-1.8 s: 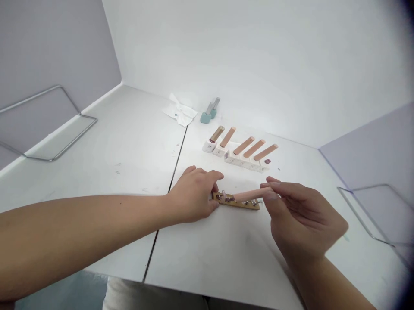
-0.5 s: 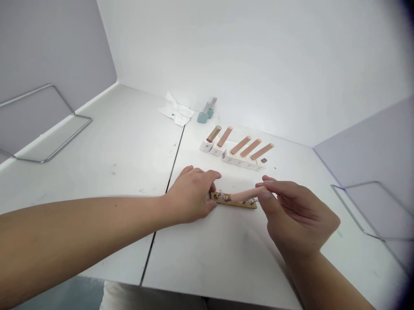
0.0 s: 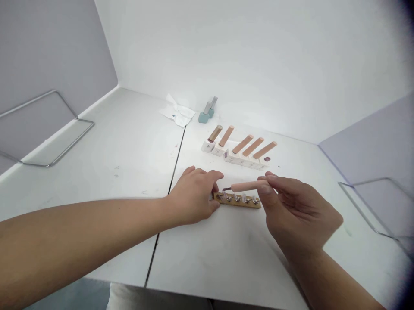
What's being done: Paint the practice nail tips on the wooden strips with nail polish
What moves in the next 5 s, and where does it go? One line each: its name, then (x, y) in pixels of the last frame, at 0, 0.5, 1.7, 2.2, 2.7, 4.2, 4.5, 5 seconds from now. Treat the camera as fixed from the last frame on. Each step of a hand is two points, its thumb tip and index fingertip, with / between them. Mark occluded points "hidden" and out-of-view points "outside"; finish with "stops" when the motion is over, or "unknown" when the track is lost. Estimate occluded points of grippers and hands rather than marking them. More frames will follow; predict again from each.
nail polish brush with long pink cap: (246, 186) (244, 192) (245, 189) (247, 196) (251, 192) (247, 188) (248, 194) (247, 187)
right hand: (260, 188)/(269, 180) (258, 193)/(266, 185) (258, 190)/(266, 182) (260, 194)/(265, 189) (265, 189)/(275, 181) (262, 189)/(271, 179) (263, 193)/(271, 184) (262, 188)/(270, 179)

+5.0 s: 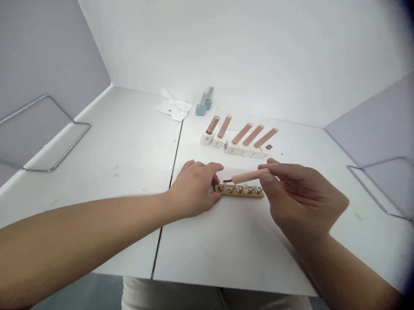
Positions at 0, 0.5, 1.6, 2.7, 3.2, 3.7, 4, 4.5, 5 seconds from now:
nail polish brush with long pink cap: (246, 177) (248, 185) (247, 175) (247, 176) (250, 180) (246, 181) (250, 184) (246, 180) (249, 174)
right hand: (261, 177)/(269, 167) (265, 180)/(271, 174) (262, 177)/(273, 165) (262, 179)/(274, 166) (266, 180)/(279, 168) (259, 182)/(268, 171) (266, 181)/(279, 170) (260, 181)/(269, 170) (263, 178)/(276, 164)

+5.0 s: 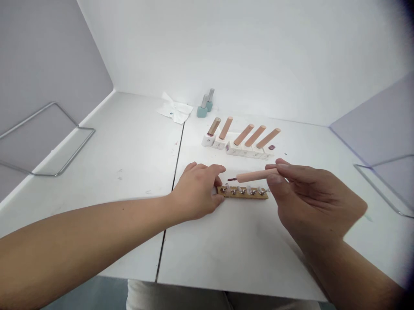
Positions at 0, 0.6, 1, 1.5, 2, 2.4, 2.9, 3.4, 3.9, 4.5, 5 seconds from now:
nail polish brush with long pink cap: (252, 176) (254, 186) (249, 179) (253, 190) (250, 177) (251, 185) (246, 181) (251, 191) (249, 183) (249, 178) (255, 183)
right hand: (267, 179)/(280, 165) (267, 181)/(278, 172) (264, 179)/(270, 169) (267, 182)/(274, 174) (264, 180)/(274, 167) (265, 185)/(275, 174) (261, 182)/(270, 171) (267, 186)/(275, 176) (264, 182)/(273, 172) (265, 180)/(271, 170) (269, 182)/(281, 172)

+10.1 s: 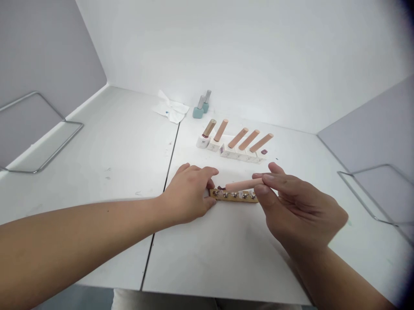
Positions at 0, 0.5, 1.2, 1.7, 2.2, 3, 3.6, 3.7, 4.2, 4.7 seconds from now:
nail polish brush with long pink cap: (241, 185) (245, 189) (243, 191) (243, 183) (246, 192) (242, 186) (246, 189) (246, 189) (246, 187) (247, 185)
right hand: (254, 188)/(265, 180) (259, 189)/(273, 182) (259, 190)/(269, 183) (257, 186)/(267, 176) (259, 190)/(272, 180) (256, 189)/(268, 178) (260, 190)/(274, 179) (259, 190)/(273, 179) (261, 186)/(274, 177) (259, 187)/(276, 177)

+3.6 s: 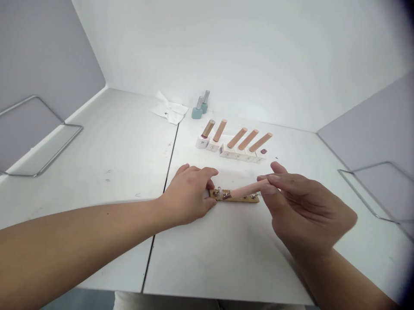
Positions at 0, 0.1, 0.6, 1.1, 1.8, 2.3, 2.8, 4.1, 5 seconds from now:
nail polish brush with long pink cap: (245, 189) (245, 189) (245, 187) (247, 186) (242, 183) (243, 191) (241, 183) (243, 189) (241, 180)
right hand: (260, 190)/(273, 179) (258, 190)/(272, 179) (260, 186)/(272, 177) (259, 187)/(275, 177) (256, 187)/(267, 178) (258, 190)/(268, 180) (255, 188)/(266, 179) (259, 186)/(268, 177) (254, 181)/(262, 174)

